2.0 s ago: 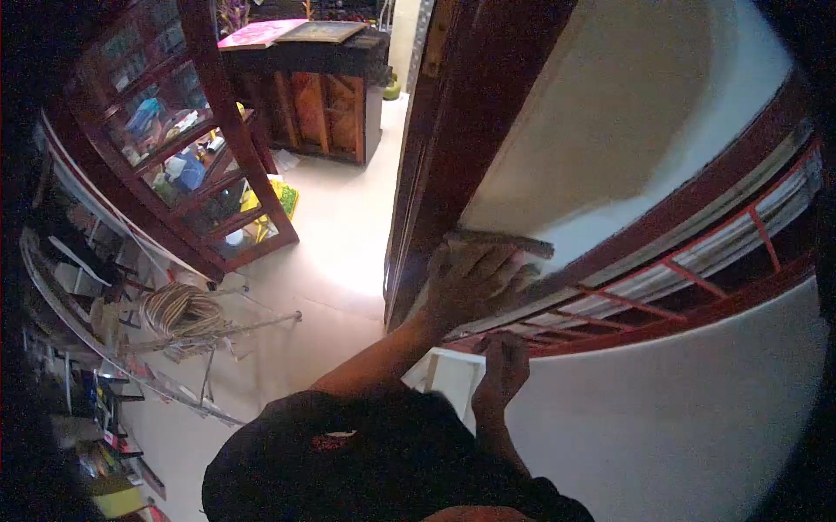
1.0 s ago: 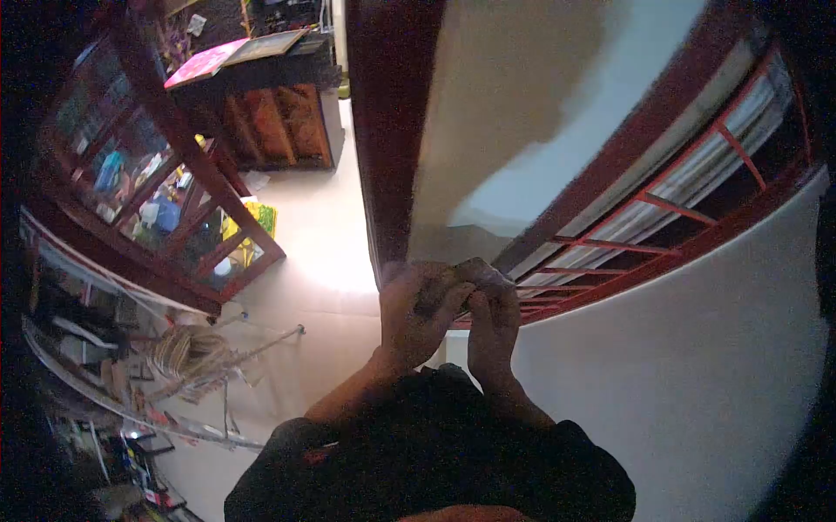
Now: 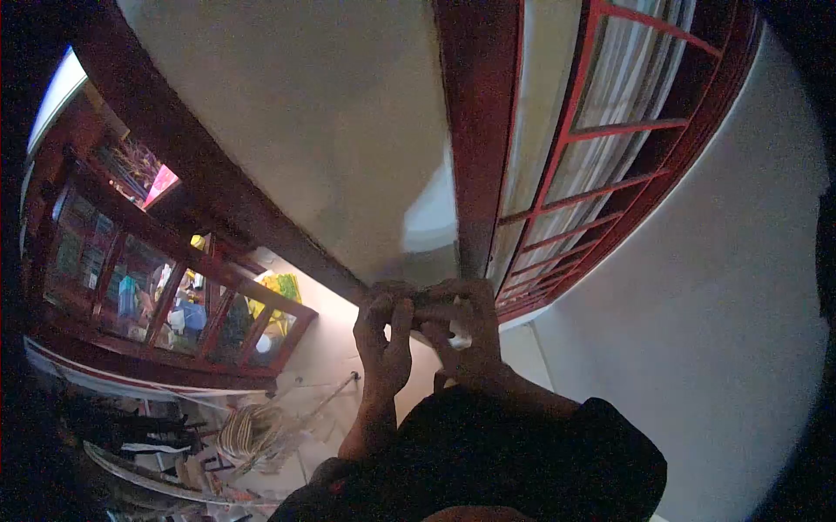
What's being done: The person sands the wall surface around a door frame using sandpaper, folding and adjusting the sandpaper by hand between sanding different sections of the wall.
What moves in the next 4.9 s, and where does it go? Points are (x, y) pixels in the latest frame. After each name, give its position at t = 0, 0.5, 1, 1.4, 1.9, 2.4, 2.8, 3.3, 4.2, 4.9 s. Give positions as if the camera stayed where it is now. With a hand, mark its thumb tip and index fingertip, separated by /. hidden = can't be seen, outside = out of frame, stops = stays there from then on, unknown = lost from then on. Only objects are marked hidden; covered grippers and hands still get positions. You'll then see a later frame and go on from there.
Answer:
sheet of sandpaper: (426, 303) (417, 338) (413, 342) (412, 349) (415, 350) (419, 358) stops
left hand: (408, 304)/(404, 294) (416, 332)/(411, 320) (410, 333)/(408, 323) (408, 343)/(404, 331) (412, 347)/(403, 336) (423, 355)/(408, 345) (419, 351)/(410, 344) (421, 351)/(415, 340) (403, 349)/(401, 336) (408, 348)/(392, 325)
right hand: (425, 328)/(426, 304) (440, 327)/(444, 319) (437, 338)/(444, 326) (436, 342)/(442, 331) (437, 347)/(441, 337) (439, 347)/(441, 339) (433, 351)/(435, 344) (437, 350)/(438, 345) (435, 353)/(435, 349) (431, 358)/(432, 349)

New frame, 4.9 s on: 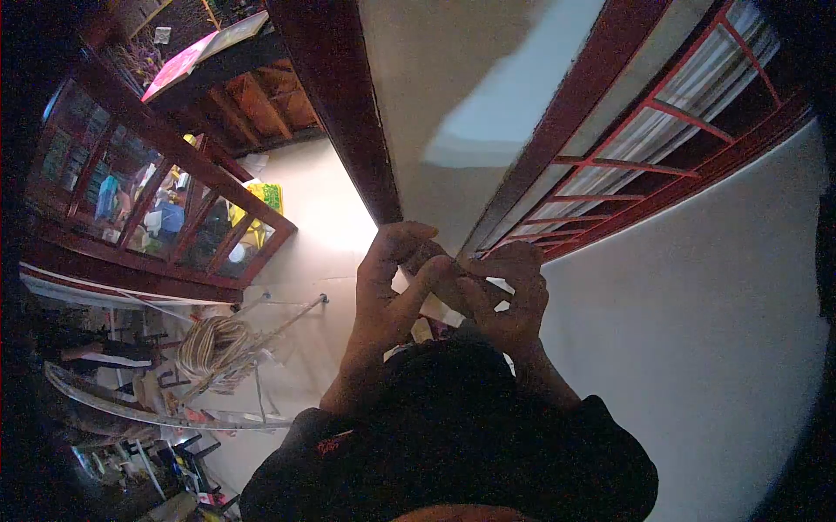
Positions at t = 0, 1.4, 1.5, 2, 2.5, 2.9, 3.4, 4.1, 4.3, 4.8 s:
sheet of sandpaper: (451, 277) (455, 275) (455, 273) (462, 276) (465, 276) (491, 279) (616, 205) hidden hidden hidden
left hand: (441, 263)/(427, 231) (444, 277)/(418, 219) (444, 278)/(415, 217) (445, 276)/(426, 224) (446, 275)/(445, 234) (457, 285)/(472, 250) (438, 142)/(402, 68) (415, 40)/outside (415, 41)/outside (407, 44)/(311, 3)
right hand: (463, 280)/(469, 269) (460, 288)/(471, 272) (461, 286)/(471, 272) (475, 286)/(478, 260) (478, 285)/(478, 268) (478, 288)/(487, 268) (592, 194)/(605, 173) unknown

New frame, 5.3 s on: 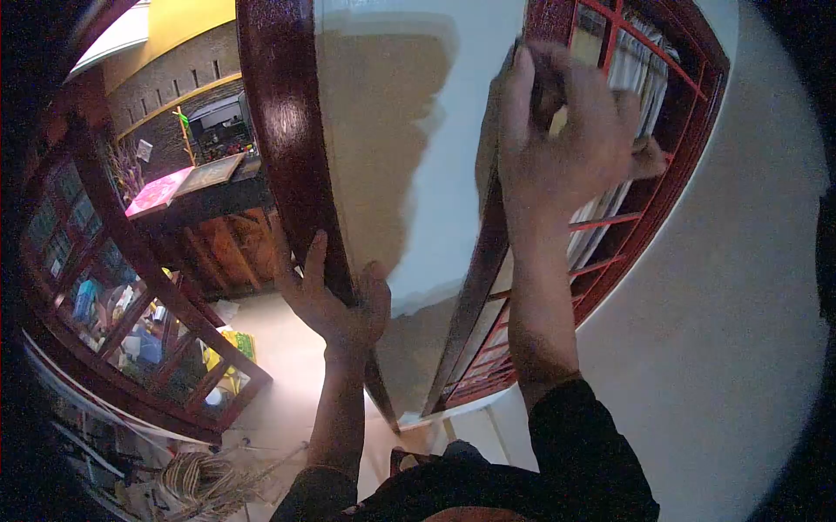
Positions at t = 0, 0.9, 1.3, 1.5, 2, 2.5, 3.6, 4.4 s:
sheet of sandpaper: (542, 85) (533, 132) (507, 209) (522, 111) (528, 79) (487, 341) (458, 368) (419, 363)
left hand: (372, 261)/(315, 231) (378, 264)/(323, 231) (372, 265)/(316, 237) (376, 263)/(321, 234) (376, 264)/(318, 241) (421, 371)/(405, 349) (465, 384)/(446, 371) (412, 400)/(407, 391)
right hand: (520, 61)/(534, 56) (510, 112)/(521, 107) (495, 179)/(504, 172) (519, 101)/(527, 89) (525, 74)/(534, 59) (476, 342)/(475, 332) (469, 365)/(476, 357) (437, 364)/(445, 364)

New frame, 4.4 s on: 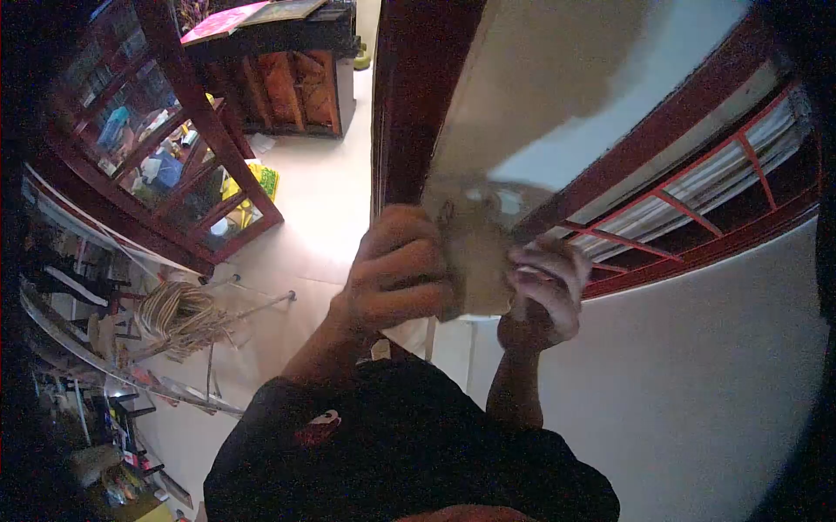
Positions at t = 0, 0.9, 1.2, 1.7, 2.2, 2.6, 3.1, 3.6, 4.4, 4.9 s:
sheet of sandpaper: (474, 261) (494, 184) (486, 178) (479, 175) (477, 168) (511, 152) (555, 104) (614, 80) (552, 157) (559, 145)
left hand: (444, 303)/(446, 292) (463, 156)/(362, 88) (476, 193)/(366, 66) (463, 175)/(341, 77) (434, 164)/(381, 92) (449, 165)/(380, 85) (455, 191)/(372, 88) (454, 198)/(378, 97) (453, 193)/(383, 105) (452, 192)/(385, 111)
right hand: (493, 272)/(505, 276) (483, 203)/(497, 181) (464, 207)/(489, 181) (460, 191)/(493, 163) (436, 187)/(493, 151) (448, 178)/(482, 128) (457, 163)/(516, 80) (477, 131)/(595, 56) (457, 197)/(531, 131) (459, 182)/(534, 120)

